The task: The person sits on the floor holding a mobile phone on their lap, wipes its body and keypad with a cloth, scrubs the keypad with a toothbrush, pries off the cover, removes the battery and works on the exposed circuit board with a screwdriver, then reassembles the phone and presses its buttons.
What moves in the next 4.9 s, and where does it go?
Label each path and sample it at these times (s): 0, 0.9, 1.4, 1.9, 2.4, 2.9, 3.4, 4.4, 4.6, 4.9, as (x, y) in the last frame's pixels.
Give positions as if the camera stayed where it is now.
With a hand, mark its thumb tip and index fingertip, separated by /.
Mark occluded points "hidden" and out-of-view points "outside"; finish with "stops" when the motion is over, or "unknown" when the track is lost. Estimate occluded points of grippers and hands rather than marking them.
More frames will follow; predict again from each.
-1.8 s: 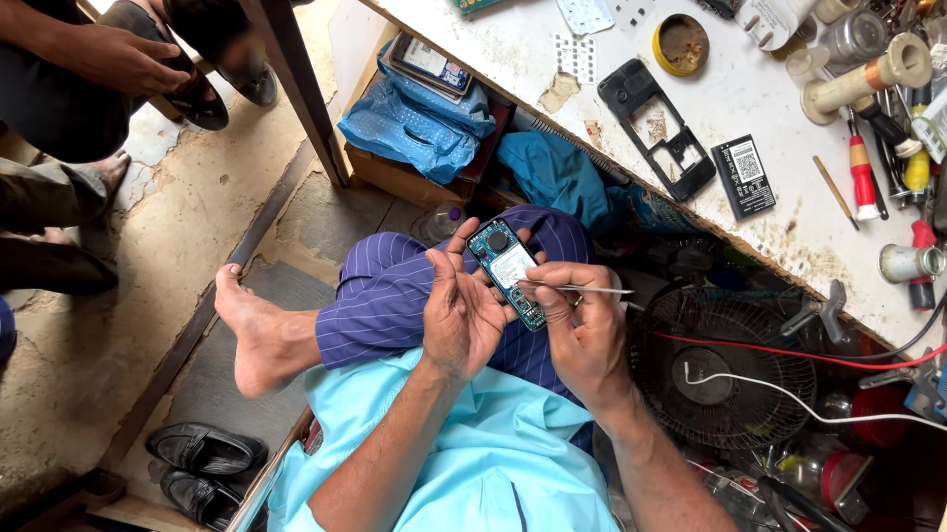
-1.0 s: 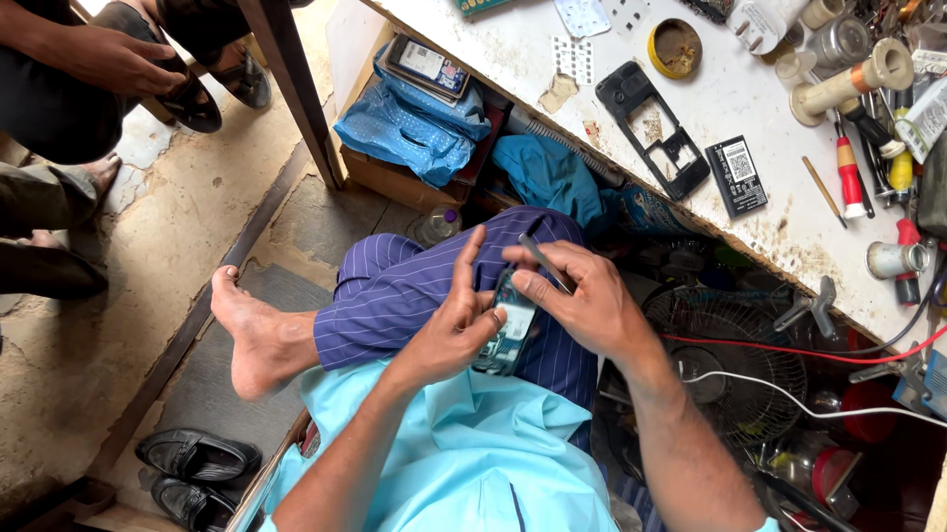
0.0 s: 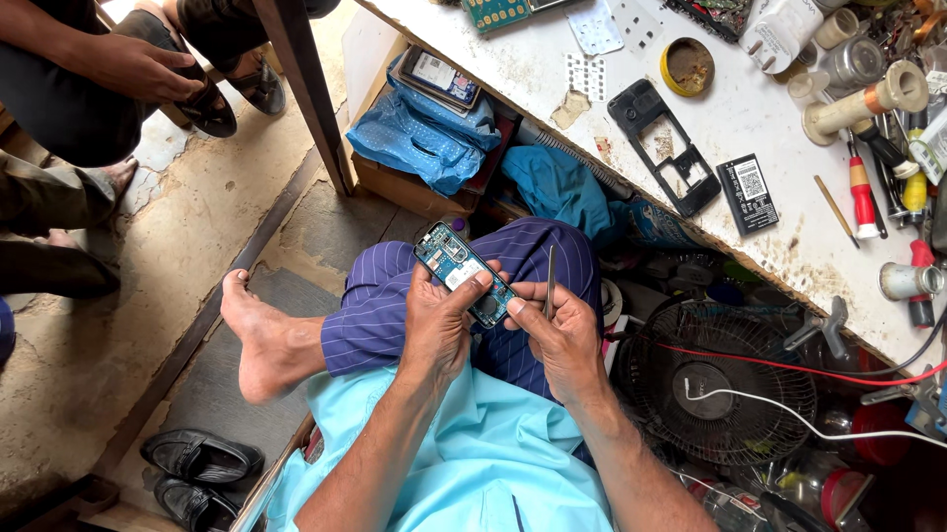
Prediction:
black keypad mobile phone: (466, 275) (475, 272) (478, 275) (478, 279) (505, 283) (522, 371) (487, 315) (487, 272) stops
metal tweezers: (550, 281) (554, 278) (555, 283) (549, 286) (577, 279) (678, 250) (811, 212) stops
black phone housing frame: (663, 146) (663, 146) (663, 146) (663, 146) (663, 146) (663, 146) (663, 146) (487, 269) stops
left hand: (485, 273)/(459, 248) (483, 269)/(471, 247) (468, 257)/(470, 241) (473, 266)/(468, 241) (456, 274)/(470, 263) (538, 380)/(549, 339) (476, 295)/(486, 269) (395, 269)/(455, 217) (399, 271)/(457, 218) (409, 275)/(457, 222)
right hand: (518, 304)/(512, 291) (520, 297)/(522, 287) (527, 302)/(526, 290) (520, 305)/(524, 285) (536, 300)/(554, 264) (655, 289)/(653, 261) (747, 185)/(806, 131) (497, 319)/(525, 248) (492, 319)/(516, 251) (492, 324)/(514, 254)

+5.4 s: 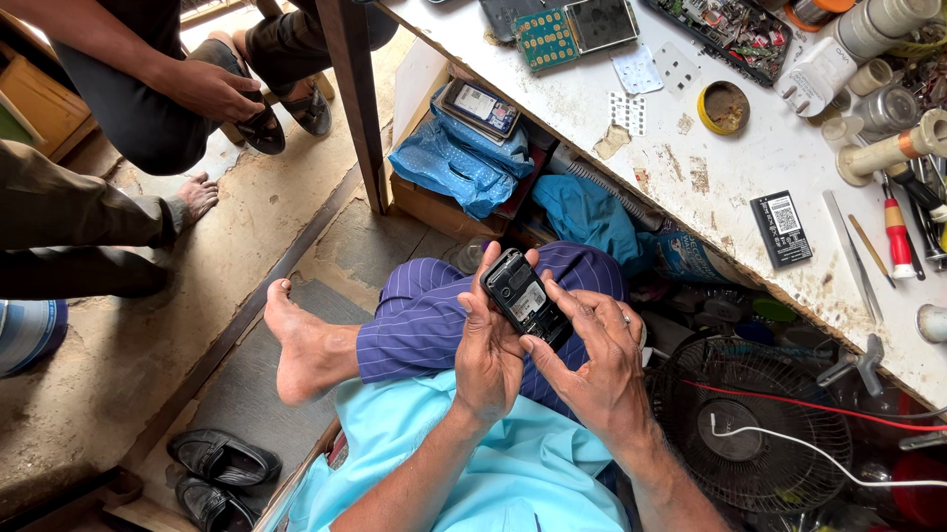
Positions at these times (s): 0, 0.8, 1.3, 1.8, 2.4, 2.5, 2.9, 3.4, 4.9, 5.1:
black keypad mobile phone: (527, 300) (532, 301) (534, 303) (539, 305) (540, 304) (542, 307) (528, 307) (516, 308) (532, 299) (545, 316)
black phone housing frame: (527, 299) (532, 300) (533, 301) (537, 303) (538, 303) (541, 306) (525, 307) (514, 309) (531, 298) (545, 316)
left hand: (461, 298)/(495, 247) (474, 305)/(502, 253) (490, 307)/(503, 254) (475, 310)/(504, 256) (479, 315)/(505, 258) (496, 313)/(510, 258) (501, 299)/(501, 257) (484, 296)/(495, 256) (507, 314)/(487, 244) (507, 332)/(510, 253)
right hand: (527, 350)/(550, 283) (535, 348)/(554, 285) (538, 347)/(555, 284) (545, 348)/(561, 287) (542, 349)/(559, 286) (543, 352)/(560, 287) (527, 350)/(542, 289) (548, 336)/(541, 316) (541, 333)/(562, 279) (544, 327)/(550, 299)

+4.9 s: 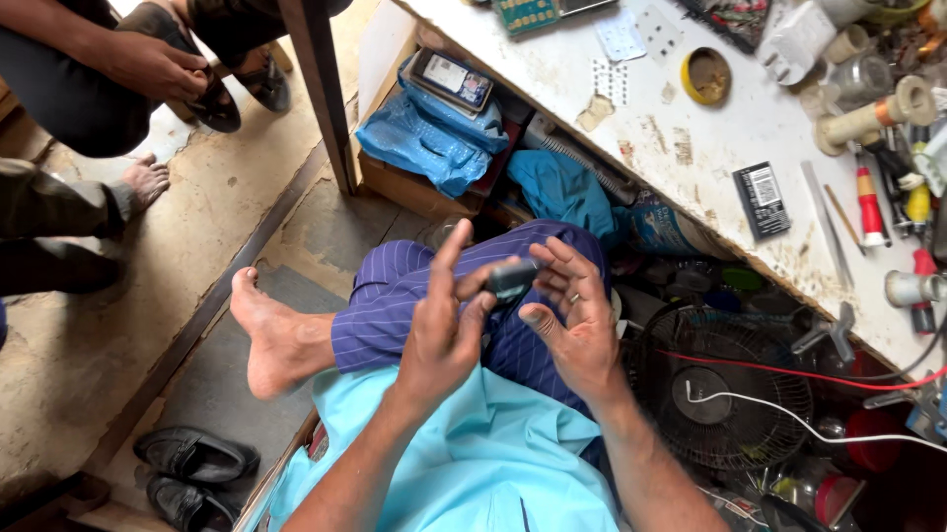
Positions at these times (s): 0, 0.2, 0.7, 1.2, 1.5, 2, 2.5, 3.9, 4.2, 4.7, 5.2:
black keypad mobile phone: (509, 279) (524, 297) (515, 295) (511, 283) (514, 285) (504, 286) (526, 291) (487, 276) (493, 286) (492, 286) (465, 261)
black phone housing frame: (509, 279) (524, 297) (515, 298) (511, 286) (514, 288) (504, 288) (526, 291) (487, 276) (493, 286) (492, 286) (468, 261)
black phone battery with QR label: (761, 201) (761, 201) (761, 201) (761, 201) (761, 201) (761, 201) (761, 201) (536, 315) (499, 299) (492, 301) hidden
left hand: (484, 296)/(460, 223) (485, 315)/(485, 233) (491, 312)/(494, 281) (476, 292)/(480, 256) (479, 284)/(482, 248) (488, 299)/(498, 260) (500, 316)/(496, 276) (446, 235)/(499, 204) (454, 239)/(510, 216) (456, 241)/(507, 217) (405, 232)/(447, 190)
right hand: (519, 314)/(539, 257) (522, 308)/(528, 279) (539, 297)/(537, 269) (545, 278)/(537, 263) (540, 278)/(530, 266) (520, 300)/(524, 270) (582, 289)/(584, 266) (559, 314)/(546, 299) (502, 307)/(496, 267) (495, 318)/(493, 267) (463, 333)/(488, 259)

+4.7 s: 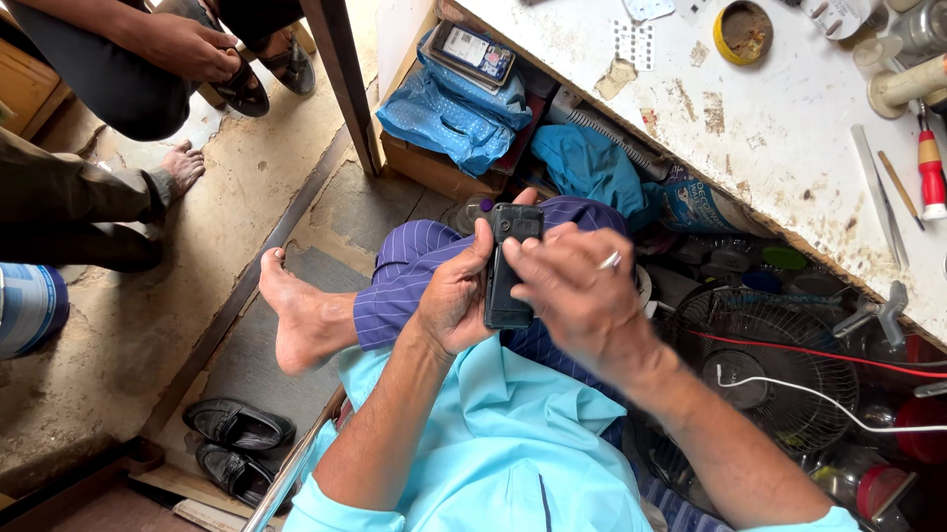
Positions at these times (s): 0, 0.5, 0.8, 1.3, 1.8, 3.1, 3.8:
black keypad mobile phone: (512, 266) (484, 241) (476, 215) (453, 205) (463, 199) stops
black phone housing frame: (512, 266) (487, 241) hidden hidden hidden hidden hidden
left hand: (474, 220)/(527, 195) (422, 212)/(465, 168) (463, 222)/(425, 158) (445, 215)/(398, 151) (421, 193)/(412, 164) (439, 216)/(446, 200) unknown
right hand: (514, 298)/(511, 246) (482, 313)/(507, 238) (497, 255)/(488, 207) (478, 225)/(464, 201) (487, 216)/(472, 193) (489, 218)/(476, 199) (489, 220)/(475, 200)

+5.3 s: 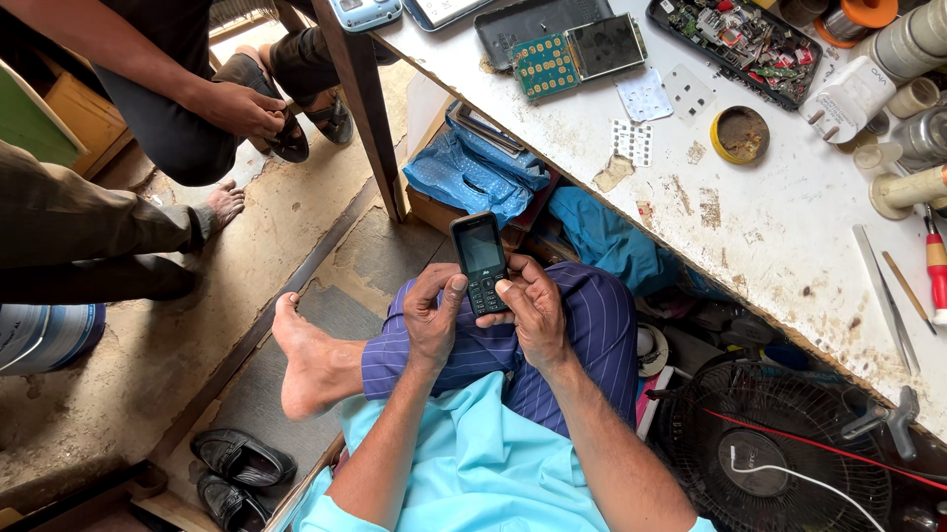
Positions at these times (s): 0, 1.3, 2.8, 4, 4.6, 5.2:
black keypad mobile phone: (482, 265) (465, 279) (840, 131) (826, 136) (834, 148) (830, 148)
white keypad dome sheet: (644, 95) (644, 95) (644, 95) (644, 95) (644, 95) (628, 117)
left hand: (465, 278)/(471, 275) (477, 245)/(471, 206) (537, 415)/(531, 370) (719, 213)/(733, 59) (667, 226)/(640, 109) (658, 181)/(689, 96)
right hand: (503, 282)/(491, 262) (472, 312)/(469, 270) (814, 151)/(823, 125) (803, 147)/(819, 123) (815, 162)/(822, 135) (812, 163)/(819, 134)

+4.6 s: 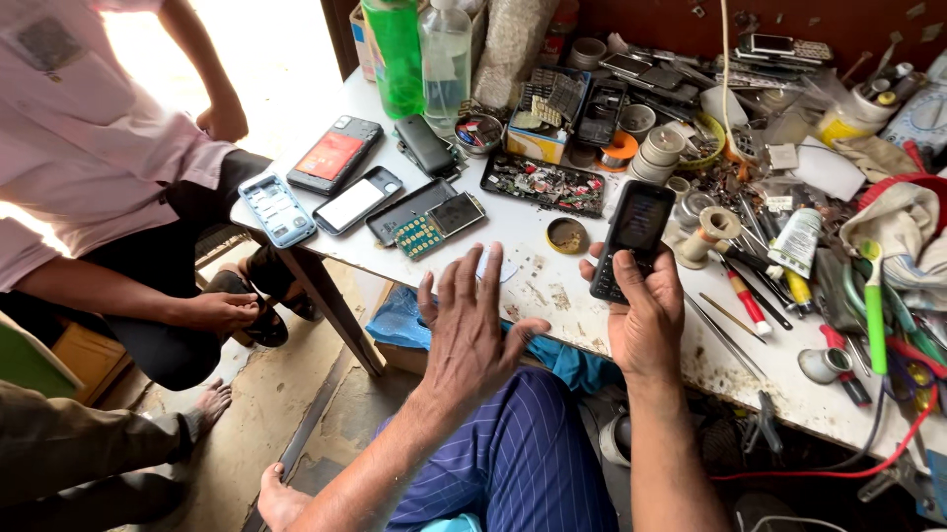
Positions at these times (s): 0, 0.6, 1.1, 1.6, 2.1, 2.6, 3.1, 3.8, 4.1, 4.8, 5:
white keypad dome sheet: (499, 266) (495, 267) (492, 267) (496, 267) (496, 267) (498, 300) (462, 257) (528, 169) stops
left hand: (546, 323)/(496, 250) (539, 291)/(532, 232) (549, 327)/(566, 264) (447, 370)/(451, 347) (471, 339)/(468, 295) (474, 311)/(477, 294) (456, 259)/(455, 249) (489, 165)/(524, 118) (433, 242)/(436, 203) (449, 439)/(439, 419) (441, 415)/(444, 385)

